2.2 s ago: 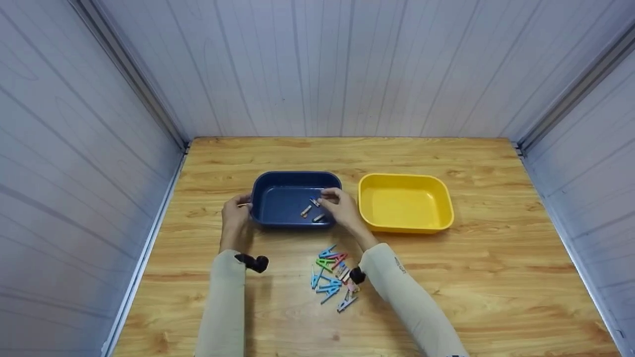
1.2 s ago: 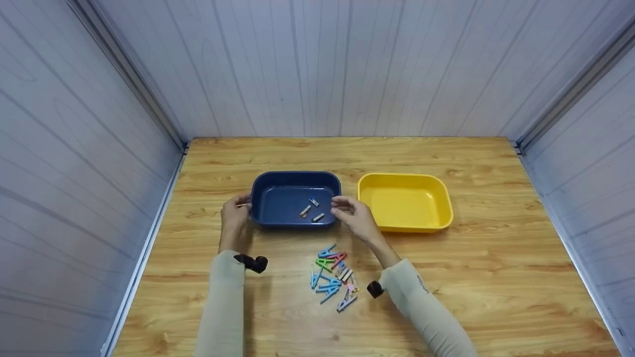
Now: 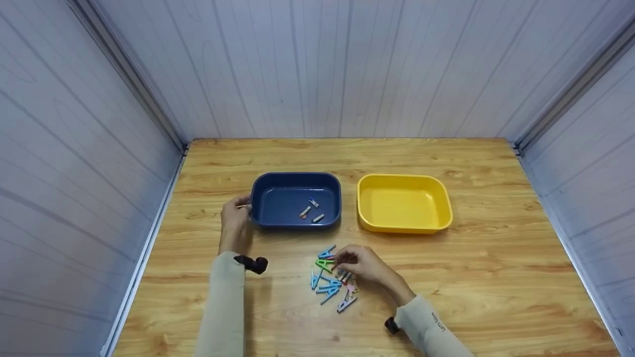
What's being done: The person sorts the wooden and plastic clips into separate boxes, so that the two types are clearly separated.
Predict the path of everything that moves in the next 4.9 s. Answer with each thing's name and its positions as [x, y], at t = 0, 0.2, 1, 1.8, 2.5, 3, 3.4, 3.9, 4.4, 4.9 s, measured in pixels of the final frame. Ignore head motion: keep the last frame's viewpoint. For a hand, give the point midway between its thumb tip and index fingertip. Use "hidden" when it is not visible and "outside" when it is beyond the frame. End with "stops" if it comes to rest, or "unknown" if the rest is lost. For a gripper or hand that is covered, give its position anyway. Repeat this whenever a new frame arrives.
small wooden clip: [340, 269] [339, 270] [337, 272] [339, 264] [339, 248] [339, 242] [337, 236] [333, 225] [329, 211] [322, 203]
right hand: [333, 261] [335, 263] [334, 268] [338, 257] [340, 243] [340, 236] [338, 231] [335, 220] [331, 207] [325, 200]

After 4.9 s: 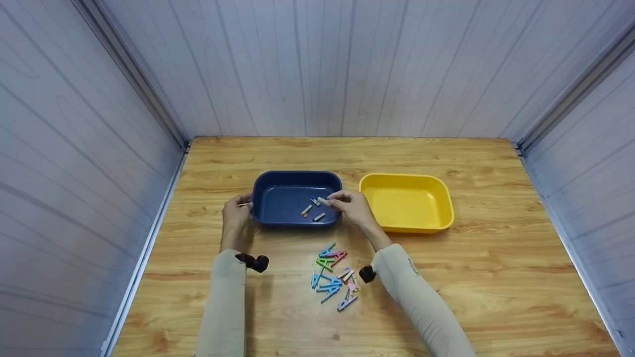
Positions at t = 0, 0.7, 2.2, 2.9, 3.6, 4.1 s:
small wooden clip: [323, 201] [319, 198] [302, 201] stops
right hand: [326, 198] [321, 196] [330, 201] [339, 221] [344, 244] [343, 260]

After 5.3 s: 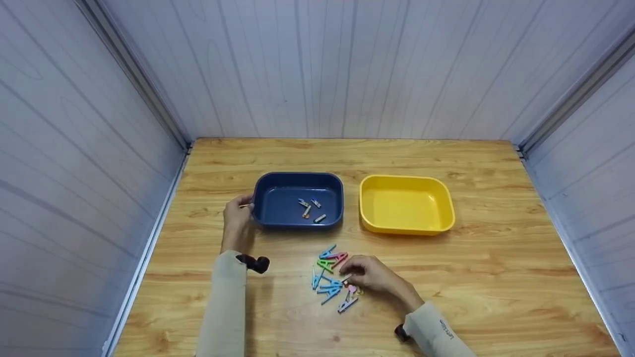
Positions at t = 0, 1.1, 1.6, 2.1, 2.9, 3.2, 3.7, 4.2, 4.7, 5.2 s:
wooden clip with purple decoration: hidden [343, 273] [342, 262] [339, 263] [345, 275] [345, 275] [344, 274] [343, 267] [342, 258] [341, 252]
right hand: [341, 274] [342, 268] [343, 259] [343, 257] [341, 269] [341, 270] [341, 268] [341, 260] [342, 251] [340, 244]

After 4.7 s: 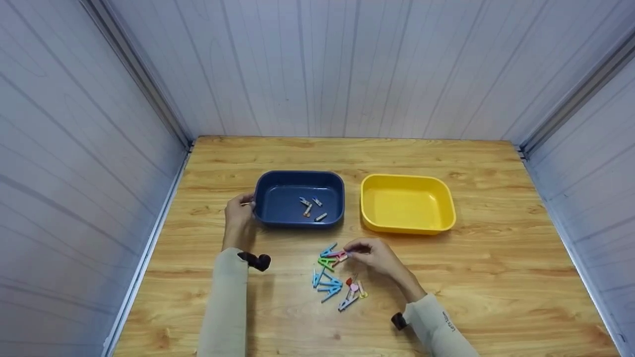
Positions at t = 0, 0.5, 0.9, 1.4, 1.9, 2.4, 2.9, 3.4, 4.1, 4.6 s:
wooden clip with purple decoration: [343, 257] [342, 251] [339, 237] [338, 222] [336, 210] [331, 205] [327, 201] [322, 207] stops
right hand: [343, 250] [341, 243] [339, 229] [340, 216] [338, 203] [333, 199] [329, 195] [328, 192] [331, 205] [330, 217]

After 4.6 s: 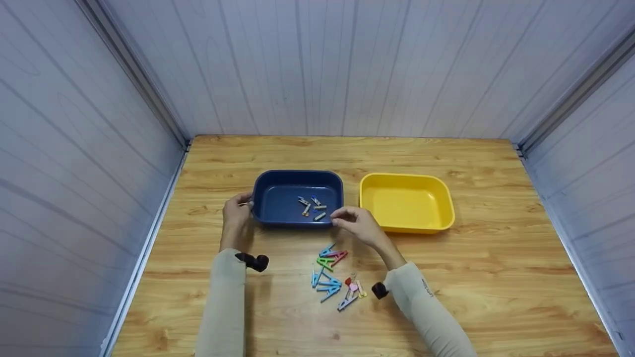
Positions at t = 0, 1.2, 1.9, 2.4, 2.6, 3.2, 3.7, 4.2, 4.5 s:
wooden clip with red decoration: [350, 280] [350, 280] [350, 280] [349, 280] [349, 280] [349, 279] [348, 277] [346, 266] [344, 262]
right hand: [329, 217] [339, 255] [343, 274] [344, 278] [344, 278] [344, 276] [345, 273] [344, 262] [343, 258]

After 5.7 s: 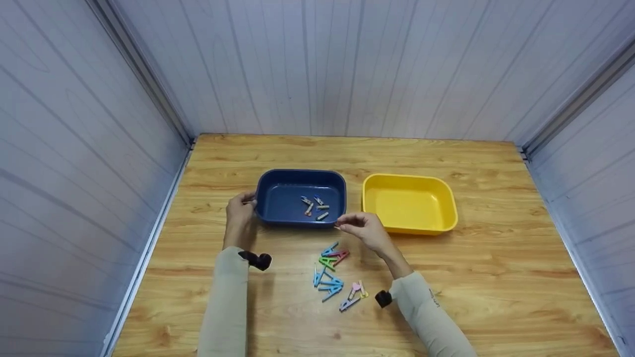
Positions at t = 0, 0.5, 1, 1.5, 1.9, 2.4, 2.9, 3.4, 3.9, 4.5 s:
wooden clip with red decoration: [338, 227] [334, 210] [329, 202] stops
right hand: [337, 222] [333, 205] [328, 197] [327, 197] [329, 199] [334, 202] [340, 206] [342, 221] [349, 236] [351, 257]

